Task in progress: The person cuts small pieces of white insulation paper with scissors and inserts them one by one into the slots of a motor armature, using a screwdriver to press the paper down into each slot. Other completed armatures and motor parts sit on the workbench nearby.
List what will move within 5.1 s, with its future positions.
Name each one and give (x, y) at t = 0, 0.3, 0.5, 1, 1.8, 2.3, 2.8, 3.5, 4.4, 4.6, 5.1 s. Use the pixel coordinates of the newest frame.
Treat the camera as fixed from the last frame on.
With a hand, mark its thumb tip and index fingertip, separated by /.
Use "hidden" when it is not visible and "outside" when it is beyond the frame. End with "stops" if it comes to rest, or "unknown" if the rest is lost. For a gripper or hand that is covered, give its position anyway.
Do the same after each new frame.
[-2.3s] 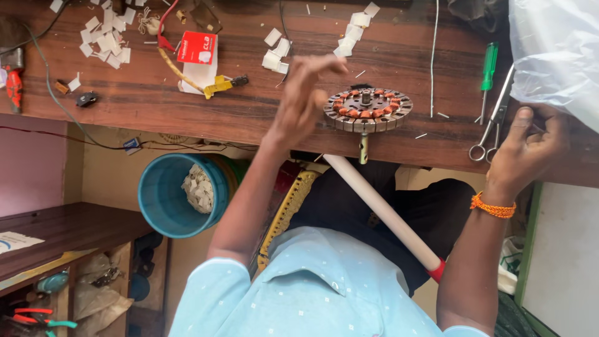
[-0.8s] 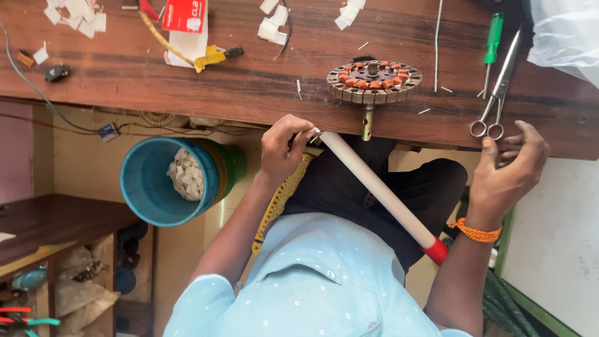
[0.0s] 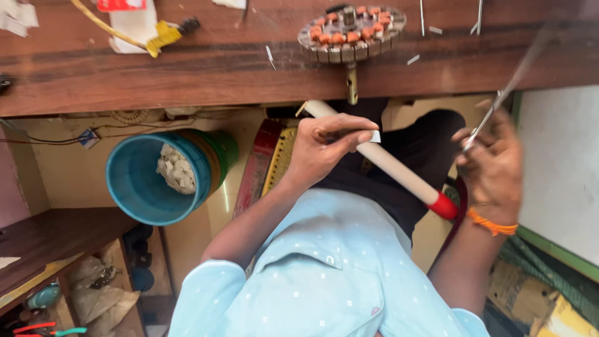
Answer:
steel scissors: (499, 101) (396, 176) (384, 177) (382, 171) (477, 92) (435, 22) stops
small white insulation paper piece: (374, 137) (394, 137) (383, 140) (381, 140) (358, 147) (359, 147) (373, 161) (371, 139) (374, 137) (364, 137) (363, 149)
left hand: (365, 138)/(370, 126) (390, 133)/(393, 127) (381, 133)/(380, 131) (379, 133)/(379, 131) (352, 145)/(358, 136) (353, 147)/(353, 144) (367, 160)/(370, 155) (364, 147)/(363, 136) (371, 141)/(377, 132) (356, 142)/(361, 135) (357, 144)/(358, 141)
right hand: (466, 140)/(483, 107) (383, 226)/(370, 190) (374, 237)/(360, 202) (374, 231)/(361, 202) (462, 135)/(462, 106) (382, 143)/(387, 122) (374, 159)/(381, 157) (379, 139)/(372, 134) (377, 135)/(387, 127) (366, 140)/(375, 134) (367, 147)/(374, 146)

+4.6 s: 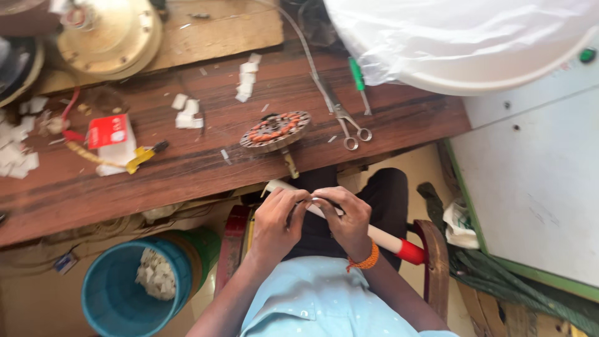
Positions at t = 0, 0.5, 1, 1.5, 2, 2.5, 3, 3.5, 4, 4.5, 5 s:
copper-wound motor armature with shaft: (275, 131) (275, 131) (275, 131) (275, 131) (275, 131) (275, 131) (284, 127) (274, 121) (277, 116) (273, 113) (279, 112)
small white insulation paper piece: (312, 198) (313, 208) (309, 208) (312, 208) (311, 219) (347, 218) (418, 219) (344, 156) (291, 123) (290, 115) (287, 114)
left hand: (306, 204)/(307, 197) (308, 205)/(309, 203) (305, 208)/(302, 207) (308, 216)/(302, 207) (307, 232)/(305, 219) (302, 223)/(301, 192) (275, 142)/(282, 105) (278, 129)/(275, 99) (279, 129)/(278, 99) (279, 120)/(282, 92) (281, 123)/(283, 114)
right hand: (317, 201)/(320, 195) (315, 206)/(318, 203) (313, 206)/(312, 200) (316, 206)/(317, 197) (320, 211)/(320, 211) (353, 221)/(347, 220) (413, 218)/(416, 212) (346, 155)/(351, 152) (302, 121)/(295, 118) (298, 114)/(295, 107) (298, 116)/(294, 109)

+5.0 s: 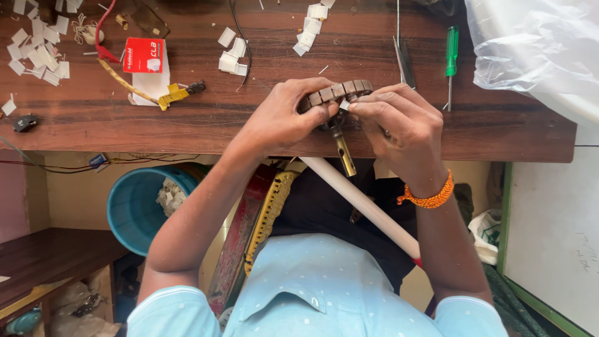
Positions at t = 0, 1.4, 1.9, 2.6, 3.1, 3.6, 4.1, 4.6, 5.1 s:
copper-wound motor armature with shaft: (335, 95) (336, 95) (331, 117) (329, 134) (327, 143) (330, 139) (334, 109) (338, 103) (338, 101)
small white insulation paper piece: (345, 105) (339, 105) (337, 124) hidden hidden hidden hidden hidden hidden
left hand: (334, 109)/(339, 95) (335, 112)/(327, 96) (324, 137)/(333, 108) (336, 145)/(323, 119) (325, 160)/(322, 131) (332, 155)/(324, 133) (323, 122)/(328, 94) (324, 113)/(335, 80) (328, 113)/(345, 70)
right hand: (358, 109)/(357, 102) (353, 117)/(338, 103) (330, 135)/(353, 95) (332, 141)/(343, 114) (333, 158)/(346, 126) (333, 145)/(344, 132) (358, 131)/(386, 97) (365, 127)/(357, 105) (370, 113)/(359, 111)

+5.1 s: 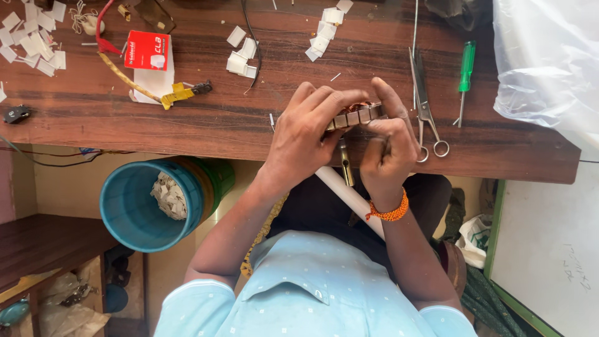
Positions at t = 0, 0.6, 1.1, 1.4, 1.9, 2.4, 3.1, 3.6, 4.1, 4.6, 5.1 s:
copper-wound motor armature with shaft: (354, 117) (339, 109) (347, 157) (356, 152) (346, 180) stops
steel scissors: (424, 110) (424, 110) (424, 110) (424, 110) (424, 110) (424, 110) (424, 167) (356, 243) (342, 245) (346, 241) (458, 176)
small white insulation paper piece: hidden hidden hidden hidden hidden (289, 123) (290, 166) (341, 220) (338, 216) (339, 219) (344, 230)
left hand: (343, 128)/(366, 88) (343, 117)/(350, 100) (331, 156)/(344, 149) (343, 154)/(362, 151) (332, 94)/(329, 65) (299, 152)/(286, 128) (290, 171)/(286, 156) (338, 217)/(341, 211) (335, 213)/(338, 209) (338, 216)/(342, 213) (335, 227)/(343, 224)
right hand: (385, 129)/(374, 128) (362, 111)/(361, 121) (459, 207)/(448, 198) (452, 232)/(444, 217) (443, 230)/(433, 222) (455, 229)/(444, 222) (424, 207)/(449, 179) (341, 300)/(329, 260) (331, 298)/(324, 260) (335, 292)/(330, 270) (450, 211)/(459, 176)

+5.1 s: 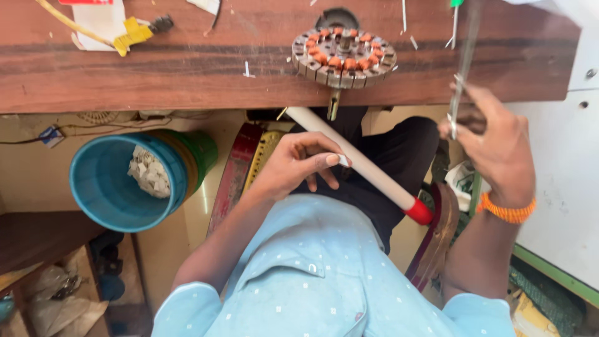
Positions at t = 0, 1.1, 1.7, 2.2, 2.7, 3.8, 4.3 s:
steel scissors: (459, 84) (429, 26) stops
small white insulation paper piece: (343, 160) (338, 138) (316, 122) (338, 121) (334, 127) (323, 136) (324, 135)
left hand: (334, 156)/(341, 155) (336, 135)/(337, 132) (313, 128)/(311, 124) (335, 130)/(335, 123) (329, 135)/(329, 126) (322, 144)/(320, 139) (323, 142)/(320, 134)
right hand: (450, 127)/(459, 87) (347, 138)/(351, 135) (323, 120)/(319, 114) (339, 119)/(343, 107) (333, 129)/(340, 123) (330, 136)/(325, 129) (325, 138)/(326, 130)

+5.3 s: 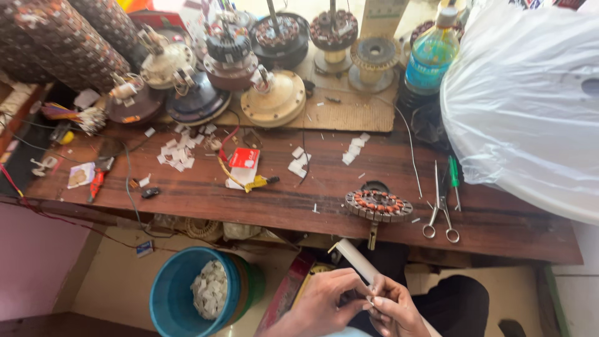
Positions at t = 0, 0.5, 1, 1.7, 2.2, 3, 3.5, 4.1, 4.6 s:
copper-wound motor armature with shaft: (378, 205) (378, 205) (378, 205) (378, 205) (387, 210) (381, 196) (384, 201) (388, 198) (386, 192)
small white insulation paper piece: (370, 300) (376, 300) (411, 290) (452, 278) (453, 293) (485, 310) (476, 308) (403, 202) (396, 198)
left hand: (367, 305)/(366, 293) (374, 307)/(374, 299) (371, 274)/(375, 258) (312, 235)/(325, 196) (377, 236)/(398, 207) (382, 202)/(381, 170) (386, 210)/(387, 187) (384, 206)/(394, 183) (385, 203)/(394, 182)
right hand: (376, 299)/(377, 294) (382, 300)/(381, 298) (408, 310)/(408, 307) (456, 285)/(453, 280) (457, 294)/(452, 283) (490, 319)/(489, 309) (479, 313)/(483, 302) (406, 203)/(410, 199) (405, 199)/(403, 194)

